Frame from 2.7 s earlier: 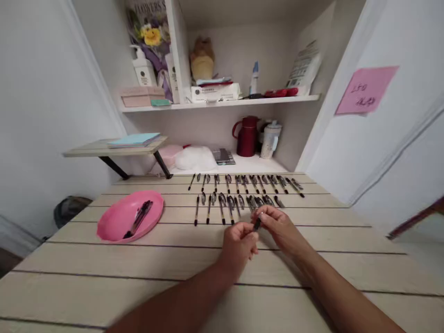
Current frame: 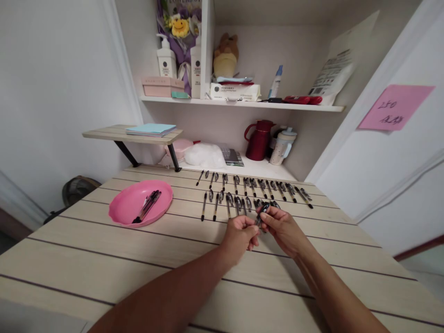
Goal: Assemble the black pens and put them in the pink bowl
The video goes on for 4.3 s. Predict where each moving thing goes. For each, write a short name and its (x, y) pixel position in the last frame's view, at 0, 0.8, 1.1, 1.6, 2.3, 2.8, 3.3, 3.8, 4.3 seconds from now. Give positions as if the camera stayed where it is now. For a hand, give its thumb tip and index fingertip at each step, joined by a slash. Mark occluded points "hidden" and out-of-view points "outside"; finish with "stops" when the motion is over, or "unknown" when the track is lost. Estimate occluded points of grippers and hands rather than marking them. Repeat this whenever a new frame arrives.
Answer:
black pen barrel: (253, 231) (143, 207) (149, 201) (150, 206) stops
clear black pen cap: (263, 211) (153, 195) (155, 195) stops
black pen barrel: (279, 218) (279, 218) (279, 218) (279, 218) (278, 214) (234, 223) (241, 239) (245, 242) (250, 239)
small silver pen tip: hidden hidden hidden hidden hidden hidden hidden (273, 205) (261, 214)
left hand: (260, 228)/(257, 229) (145, 204)/(145, 206) (158, 196)/(155, 195) (243, 242)/(246, 238) (262, 259)/(268, 261) (236, 211)/(236, 214) (249, 226)/(248, 231) (252, 235)/(256, 240) (255, 239)/(257, 244)
right hand: (262, 213)/(258, 212) (293, 206)/(285, 208) (294, 205)/(289, 208) (285, 212)/(286, 217) (282, 220)/(284, 227) (243, 227)/(247, 234) (280, 213)/(283, 218) (274, 208)/(271, 207) (264, 211)/(260, 211)

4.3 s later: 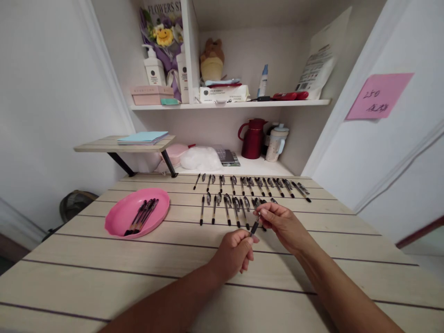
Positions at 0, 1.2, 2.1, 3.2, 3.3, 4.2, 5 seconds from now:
right hand: (260, 211)/(257, 211) (255, 218)/(254, 221) (259, 218)/(253, 215) (256, 221)/(254, 220) (258, 218)/(252, 214) (257, 219)/(253, 218) (275, 200)/(279, 202)

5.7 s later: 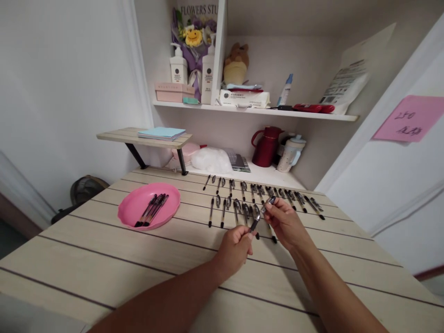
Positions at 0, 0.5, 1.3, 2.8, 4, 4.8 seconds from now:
black pen barrel: (249, 234) (247, 235) (231, 204) hidden hidden hidden
clear black pen cap: (268, 204) (257, 217) (240, 195) hidden hidden hidden
black pen barrel: (271, 230) (271, 230) (271, 230) (282, 228) (257, 241) (259, 242)
small silver pen tip: hidden hidden hidden hidden (281, 223) (270, 215)
left hand: (251, 235)/(256, 239) (250, 234)/(252, 241) (228, 211)/(230, 212) (266, 257)/(270, 256) (261, 231)/(256, 235) (264, 236)/(260, 239)
right hand: (266, 205)/(270, 207) (253, 220)/(251, 217) (276, 207)/(269, 207) (283, 221)/(286, 229) (283, 224)/(287, 227) (273, 210)/(274, 210)

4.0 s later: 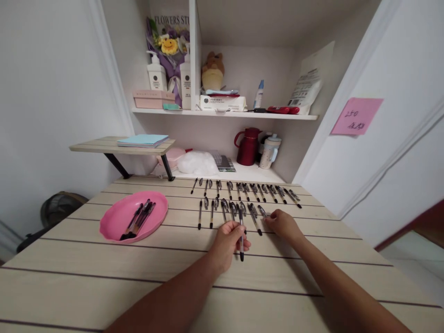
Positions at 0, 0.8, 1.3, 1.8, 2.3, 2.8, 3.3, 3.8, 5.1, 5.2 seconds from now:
black pen barrel: (241, 236) (243, 237) (243, 238) (247, 234) (248, 233) (250, 236) (250, 238) (250, 242) (244, 236) (243, 236)
small silver pen tip: (266, 217) (254, 211) (253, 213) (256, 217) (257, 216) (260, 219) hidden hidden (253, 215) (254, 214)
left hand: (247, 227)/(243, 231) (250, 231)/(247, 234) (250, 232)/(248, 234) (250, 232)/(249, 236) (250, 233)/(249, 236) (253, 237)/(252, 236) (252, 239)/(250, 238) (253, 241)/(250, 239) (248, 233)/(247, 234) (248, 233)/(248, 234)
right hand: (268, 218)/(272, 220) (256, 205)/(257, 206) (254, 209)/(255, 212) (255, 213)/(259, 218) (261, 214)/(253, 213) (260, 219)/(254, 217) (257, 222)/(259, 221) (259, 223)/(258, 221) (277, 206)/(277, 210) (272, 208)/(273, 211)

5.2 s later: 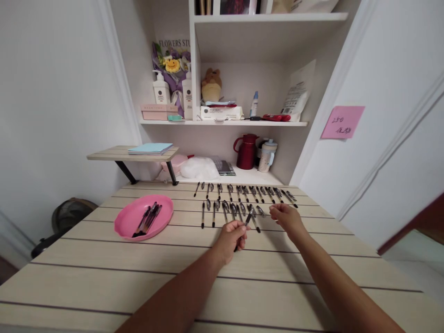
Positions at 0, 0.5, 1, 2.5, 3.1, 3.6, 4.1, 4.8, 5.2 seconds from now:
black pen barrel: (243, 231) (244, 229) (244, 229) (237, 216) (147, 214) hidden hidden hidden hidden
clear black pen cap: (261, 211) (264, 205) (259, 197) (244, 199) (154, 200) hidden hidden hidden hidden
black pen barrel: (255, 221) (255, 221) (255, 221) (255, 221) (255, 221) (255, 221) (253, 218) (232, 232) (232, 233)
left hand: (247, 229)/(247, 230) (247, 228)/(249, 230) (246, 226)/(248, 230) (243, 216)/(242, 216) (152, 208)/(149, 214) unknown
right hand: (269, 207)/(271, 210) (265, 212)/(265, 213) (257, 202)/(259, 204) (267, 209)/(269, 215) (266, 223)/(269, 227) (266, 222)/(269, 227) (255, 223)/(259, 230) (256, 214)/(262, 219) (260, 220)/(261, 222)

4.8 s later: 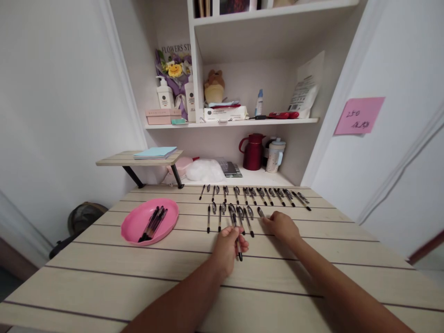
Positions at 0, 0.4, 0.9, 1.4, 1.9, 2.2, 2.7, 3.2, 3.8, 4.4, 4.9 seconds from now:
black pen barrel: (237, 238) (238, 239) (242, 235) (242, 232) stops
left hand: (240, 227)/(241, 230) (241, 227)/(243, 231) (246, 231)/(249, 235) stops
right hand: (264, 217)/(271, 223) (269, 224)/(270, 226) (253, 207)/(253, 209) (248, 211)/(248, 216) (249, 213)/(249, 219) (253, 213)/(245, 213) (252, 214)/(247, 214) (250, 216)/(250, 217) (250, 217)/(250, 217) (252, 216)/(250, 218) (253, 215)/(250, 215)

